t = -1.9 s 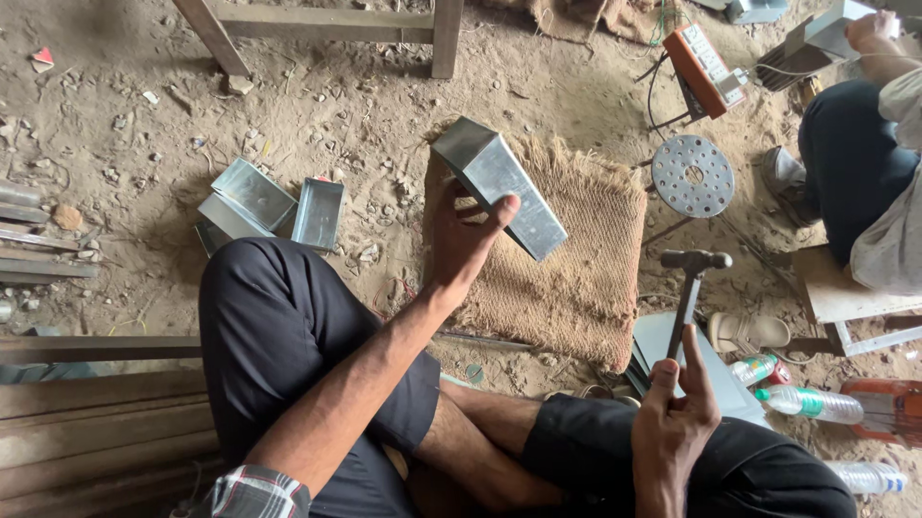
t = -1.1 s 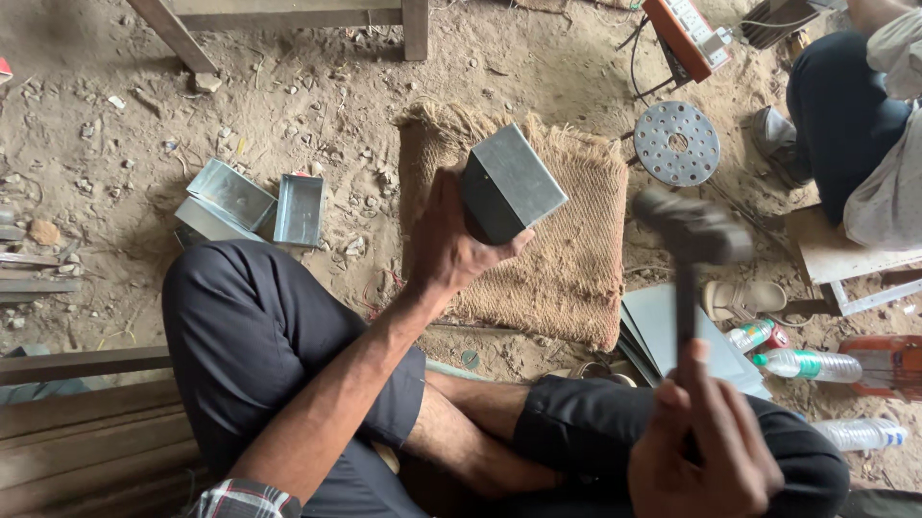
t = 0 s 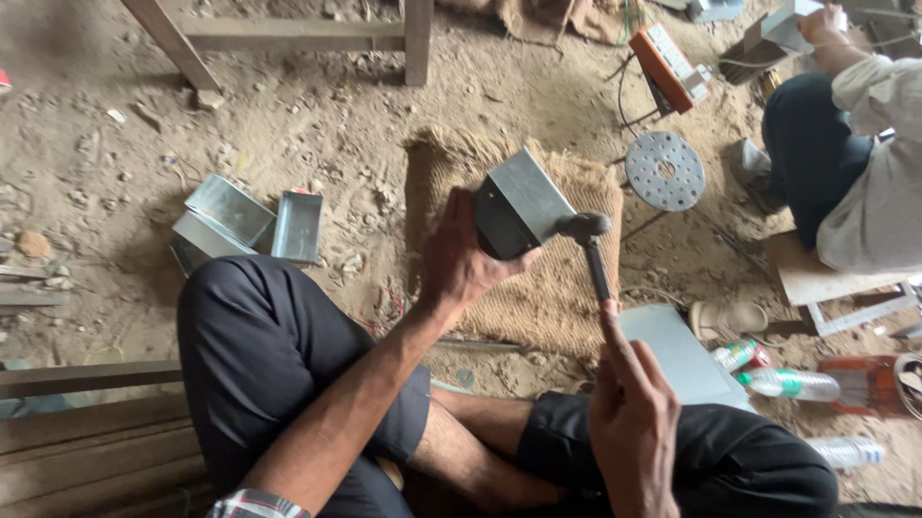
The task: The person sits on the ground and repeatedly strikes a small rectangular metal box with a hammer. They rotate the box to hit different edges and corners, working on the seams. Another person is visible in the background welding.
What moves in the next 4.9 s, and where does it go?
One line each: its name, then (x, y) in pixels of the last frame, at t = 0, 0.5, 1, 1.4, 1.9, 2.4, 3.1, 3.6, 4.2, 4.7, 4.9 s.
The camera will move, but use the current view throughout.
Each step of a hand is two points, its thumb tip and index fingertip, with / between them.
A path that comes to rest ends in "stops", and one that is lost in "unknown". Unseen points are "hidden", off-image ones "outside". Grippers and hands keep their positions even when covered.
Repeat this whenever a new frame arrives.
rectangular sheet-metal box: (519, 204) (520, 200) (524, 198) (524, 195) (523, 199) (524, 205) (530, 196) (522, 205) (502, 212) (494, 200) (505, 192)
ball-peen hammer: (601, 282) (627, 277) (676, 292) (588, 275) (603, 275) (614, 280) (652, 285) (612, 279) (602, 293) stops
left hand: (540, 244)/(482, 192) (541, 245)/(484, 189) (538, 242)/(486, 192) (536, 240)/(485, 186) (542, 245)/(488, 188) (542, 244)/(493, 195) (537, 253)/(488, 192) (539, 248)/(486, 191) (507, 228)/(482, 206) (510, 227)/(470, 194) (528, 241)/(466, 178)
right hand: (610, 350)/(613, 296) (637, 356)/(640, 301) (672, 362)/(690, 314) (612, 354)/(608, 298) (618, 358)/(619, 307) (621, 349)/(629, 296) (642, 349)/(663, 295) (609, 339)/(623, 295) (602, 343)/(608, 298) stops

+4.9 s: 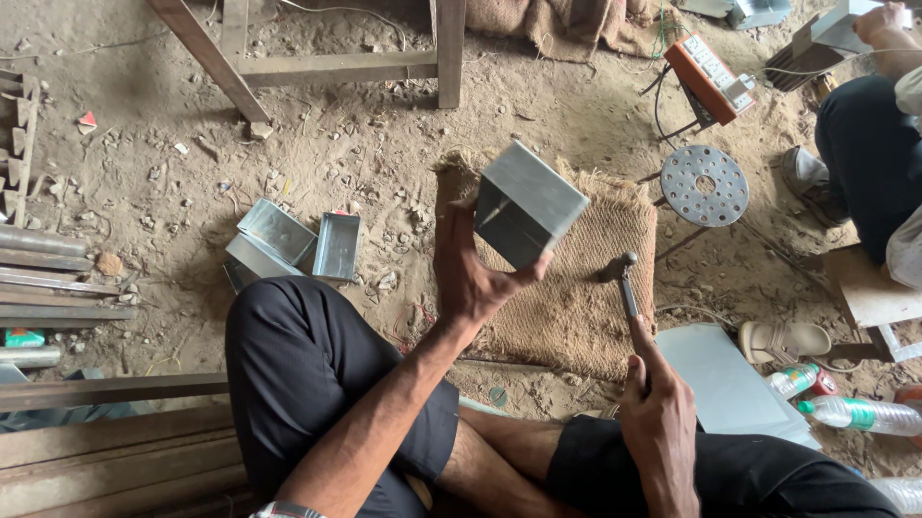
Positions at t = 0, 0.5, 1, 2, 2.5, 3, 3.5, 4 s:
rectangular sheet-metal box: (526, 206) (554, 236) (547, 230) (478, 214) (501, 244) (499, 245) (502, 239) (488, 249)
ball-peen hammer: (631, 307) (629, 306) (626, 306) (617, 306) stops
left hand: (550, 253)/(487, 193) (558, 284)/(518, 207) (551, 271)/(542, 226) (461, 217)/(469, 237) (496, 241)/(452, 219) (501, 245)/(450, 219) (498, 250)/(493, 233) (486, 242)/(497, 263)
right hand: (632, 356)/(640, 311) (628, 355)/(637, 312) (624, 351)/(634, 305) (608, 349)/(629, 305) (605, 357)/(620, 310) (613, 358)/(627, 310) stops

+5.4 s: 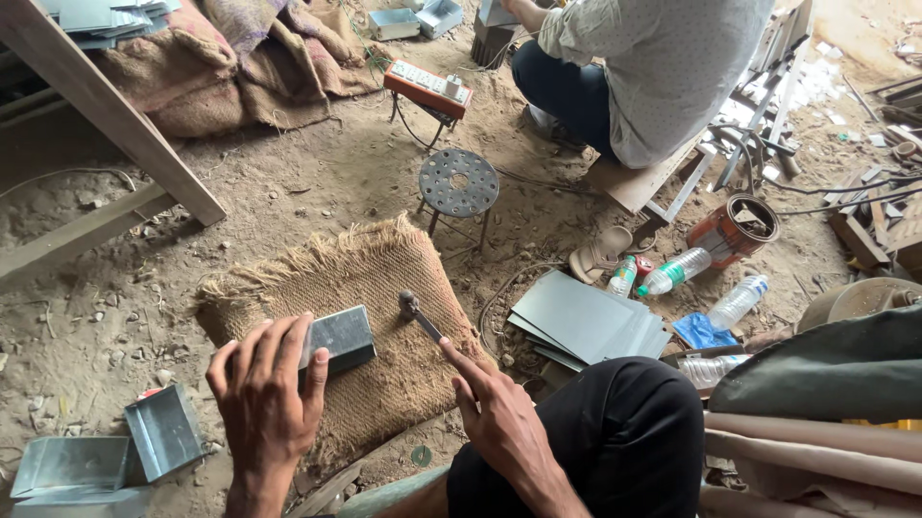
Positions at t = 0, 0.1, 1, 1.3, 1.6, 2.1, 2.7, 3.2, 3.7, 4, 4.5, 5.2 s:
rectangular sheet-metal box: (305, 350) (305, 351) (325, 345) (325, 341) (330, 337) (327, 333) (328, 331) (332, 332) (340, 342) (340, 342) (340, 339) (344, 332)
ball-peen hammer: (435, 334) (435, 333) (459, 319) (494, 323) (438, 347) (435, 338) (428, 321) (476, 353) (443, 327) (514, 287) (490, 293) (483, 347)
left hand: (325, 349)/(304, 314) (322, 344)/(309, 315) (347, 338)/(324, 304) (361, 356)/(320, 307) (325, 340)/(316, 300) (329, 332)/(313, 302) (329, 335)/(308, 301) (338, 315)/(334, 301) (346, 325)/(343, 317) (346, 323)/(340, 309) (342, 323)/(334, 300) (353, 308)/(347, 301)
right hand: (454, 383)/(446, 336) (456, 382)/(447, 335) (489, 373)/(478, 328) (478, 379)/(482, 327) (472, 391)/(452, 334) (459, 381)/(444, 341) (453, 364)/(450, 339) (485, 404)/(484, 388) (459, 374)/(467, 366) (502, 357)/(498, 337) (490, 360)/(491, 368) (489, 398)/(493, 401)

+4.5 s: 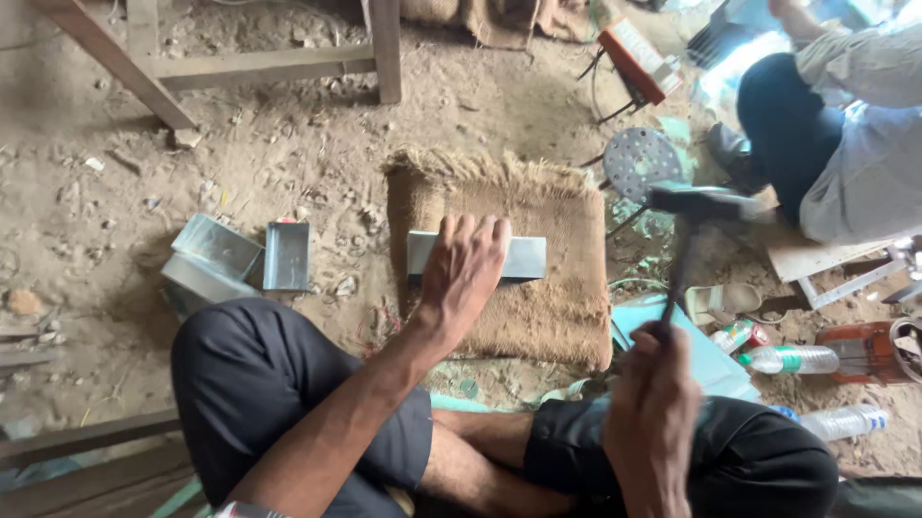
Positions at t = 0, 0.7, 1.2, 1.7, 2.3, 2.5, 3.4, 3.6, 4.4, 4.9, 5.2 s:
rectangular sheet-metal box: (477, 256) (479, 252) (455, 252) (457, 257) (448, 257) (447, 258) (470, 264) (468, 263) (467, 269) (488, 285) (521, 242)
ball-peen hammer: (677, 281) (628, 327) (650, 372) (579, 339) (586, 368) (572, 360) (696, 356) (560, 322) (624, 352) (633, 379) (617, 357)
left hand: (486, 243)/(489, 220) (498, 235)/(495, 227) (477, 261)/(474, 242) (467, 260)/(468, 252) (461, 241)/(466, 225) (460, 237)/(464, 228) (486, 246)/(485, 222) (484, 245)/(484, 226) (521, 296)/(492, 226) (525, 329)/(492, 229) (557, 284)/(501, 209)
right hand: (646, 340)/(636, 349) (615, 374)/(609, 378) (648, 421)/(646, 419) (593, 393)/(600, 388) (586, 412)/(575, 408) (579, 410)/(568, 409) (645, 393)/(630, 392) (550, 360)/(551, 361) (606, 403)/(591, 406) (625, 433)/(609, 432) (623, 418)/(618, 419)

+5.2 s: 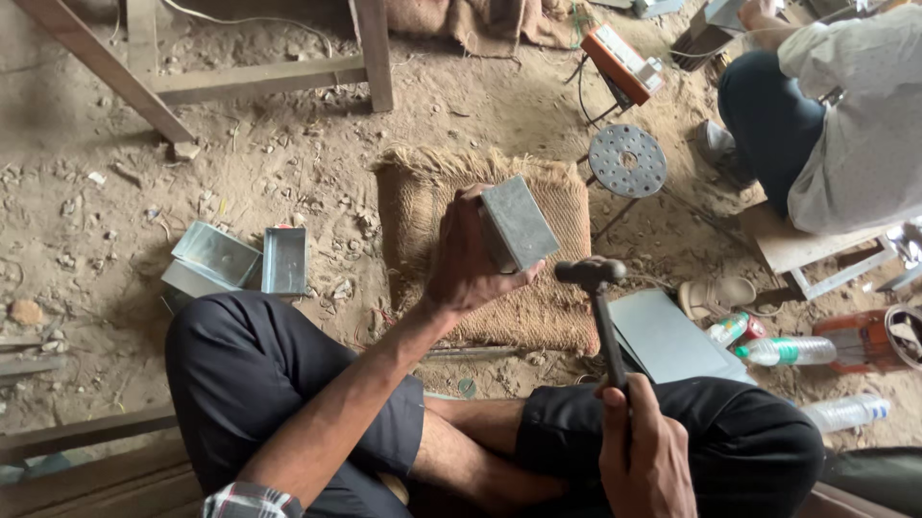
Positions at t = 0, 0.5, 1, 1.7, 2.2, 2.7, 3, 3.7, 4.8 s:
rectangular sheet-metal box: (511, 227) (514, 223) (515, 217) (518, 225) (514, 226) (481, 264) (488, 266) stops
ball-peen hammer: (606, 334) (589, 297) (569, 305) (662, 329) (638, 348) (618, 307) (747, 294) (569, 263) (613, 294)
left hand: (548, 268)/(491, 196) (541, 255)/(493, 190) (538, 259)/(501, 198) (542, 265)/(496, 195) (539, 265)/(491, 190) (514, 294)/(484, 239) (493, 276)/(481, 243) (492, 276)/(478, 238) (499, 282)/(477, 253)
right hand: (614, 391)/(609, 394) (596, 358)/(602, 358) (575, 365)/(586, 361) (635, 376)/(628, 382) (624, 401)/(602, 415) (616, 357)/(609, 370) (664, 327)/(647, 327) (569, 306)/(566, 312) (585, 338)/(587, 343)

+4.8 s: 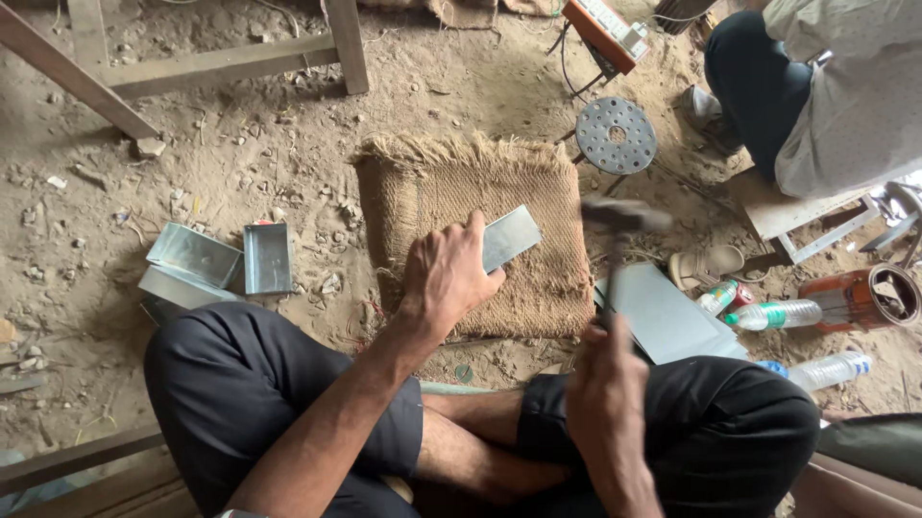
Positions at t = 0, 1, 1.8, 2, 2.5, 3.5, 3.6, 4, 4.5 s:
rectangular sheet-metal box: (478, 250) (474, 252) (460, 255) (460, 258) (472, 253) (464, 278) (464, 272) (457, 277) (527, 225)
ball-peen hammer: (612, 276) (559, 250) (560, 234) (576, 222) (619, 222) (582, 316) (585, 312) (580, 316) (609, 317)
left hand: (490, 268)/(465, 238) (491, 264)/(465, 220) (480, 264)/(456, 233) (480, 268)/(455, 236) (488, 264)/(463, 227) (492, 275)/(469, 212) (490, 289)/(465, 213) (487, 306)/(468, 227) (527, 303)/(521, 173)
right hand: (587, 324)/(587, 328) (572, 293)/(571, 289) (559, 284)/(570, 292) (579, 284)/(587, 294) (617, 284)/(622, 287) (579, 359)/(569, 364) (580, 357)/(569, 364) (580, 357)/(573, 362) (601, 355)/(583, 361)

